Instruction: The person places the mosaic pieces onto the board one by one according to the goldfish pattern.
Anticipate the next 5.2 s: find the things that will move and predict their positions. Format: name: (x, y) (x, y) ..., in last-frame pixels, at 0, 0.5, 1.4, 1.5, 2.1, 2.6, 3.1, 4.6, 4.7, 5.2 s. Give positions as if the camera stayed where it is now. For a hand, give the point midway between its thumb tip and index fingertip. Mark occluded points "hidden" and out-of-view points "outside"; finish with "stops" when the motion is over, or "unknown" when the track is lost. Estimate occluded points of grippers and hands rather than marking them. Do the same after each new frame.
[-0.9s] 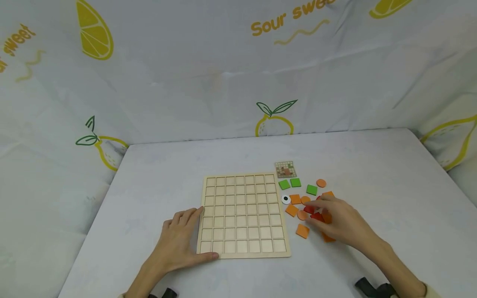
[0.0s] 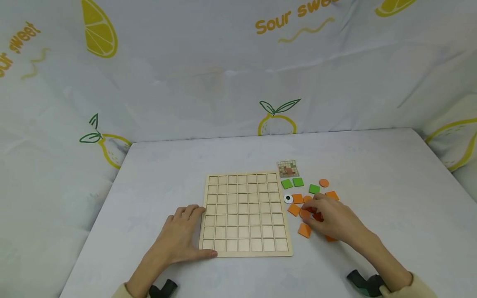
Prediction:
light orange round tile: (305, 214) (299, 211) (270, 212) (265, 212) (231, 215) (212, 221) stops
right hand: (308, 218) (304, 215) (273, 216) (269, 216) (234, 218) (215, 222) (214, 222) (267, 204) (277, 203) (307, 200)

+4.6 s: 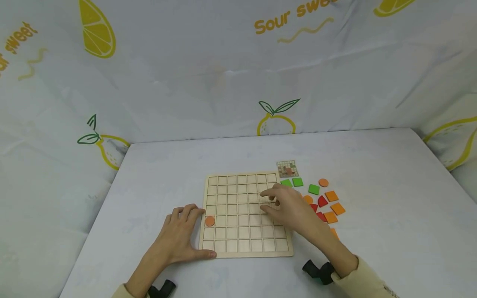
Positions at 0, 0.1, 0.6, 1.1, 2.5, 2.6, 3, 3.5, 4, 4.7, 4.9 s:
orange round tile: (308, 199) (308, 199) (308, 199) (308, 199) (258, 192) (251, 193) (222, 196) (212, 199) stops
right hand: (267, 205) (276, 203) (307, 200) (311, 203) (263, 194) (254, 196) (226, 200) (215, 201) stops

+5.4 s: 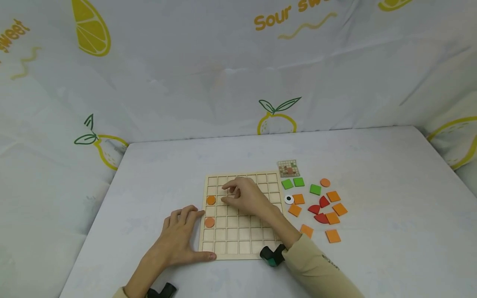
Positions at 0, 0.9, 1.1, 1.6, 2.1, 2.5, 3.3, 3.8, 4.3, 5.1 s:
light orange round tile: (325, 182) (325, 182) (325, 182) (325, 182) (325, 183) (322, 182) (263, 206) (233, 223) (217, 232) (219, 233)
right hand: (227, 197) (296, 174) (311, 175) (326, 181) (329, 185) (325, 185) (266, 209) (235, 226) (220, 235) (222, 238)

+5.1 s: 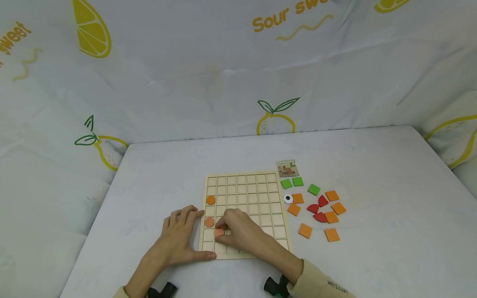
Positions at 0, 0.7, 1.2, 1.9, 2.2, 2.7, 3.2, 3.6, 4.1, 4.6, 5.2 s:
red quarter-circle tile: (319, 218) (319, 218) (319, 218) (319, 218) (319, 218) (319, 218) (320, 218) (318, 219) (317, 217) (305, 216) (273, 219)
right hand: (222, 237) (222, 237) (239, 230) (287, 218) (306, 217) (319, 222) (321, 223) (322, 225) (318, 220) (307, 220) (275, 223)

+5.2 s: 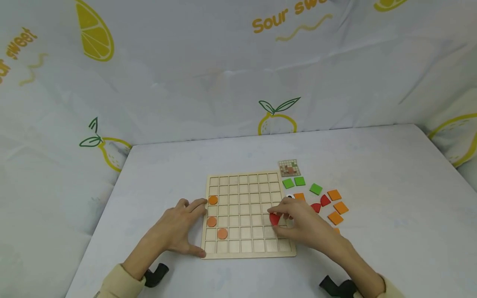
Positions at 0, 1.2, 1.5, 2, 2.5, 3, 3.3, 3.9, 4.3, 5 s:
red quarter-circle tile: (274, 219) (234, 233) stops
left hand: (211, 235) (211, 232) (212, 229) (212, 228) (212, 228) (212, 229) (212, 228) (213, 226) stops
right hand: (277, 223) (237, 237) (238, 238) (237, 235) (238, 236) (243, 230) (264, 218) (295, 198) (299, 198) (292, 200)

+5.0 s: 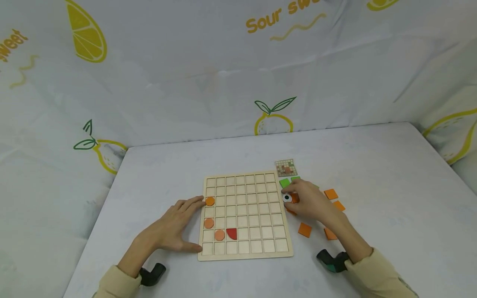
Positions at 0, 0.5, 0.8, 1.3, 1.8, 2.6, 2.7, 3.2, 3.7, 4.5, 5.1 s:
white round eye tile: (287, 198) (287, 197) (287, 196) (271, 200) (244, 214) (232, 222) stops
right hand: (289, 200) (291, 199) (291, 199) (274, 203) (247, 218) (235, 224) (235, 223) (237, 223) (243, 220) (283, 217) (306, 229)

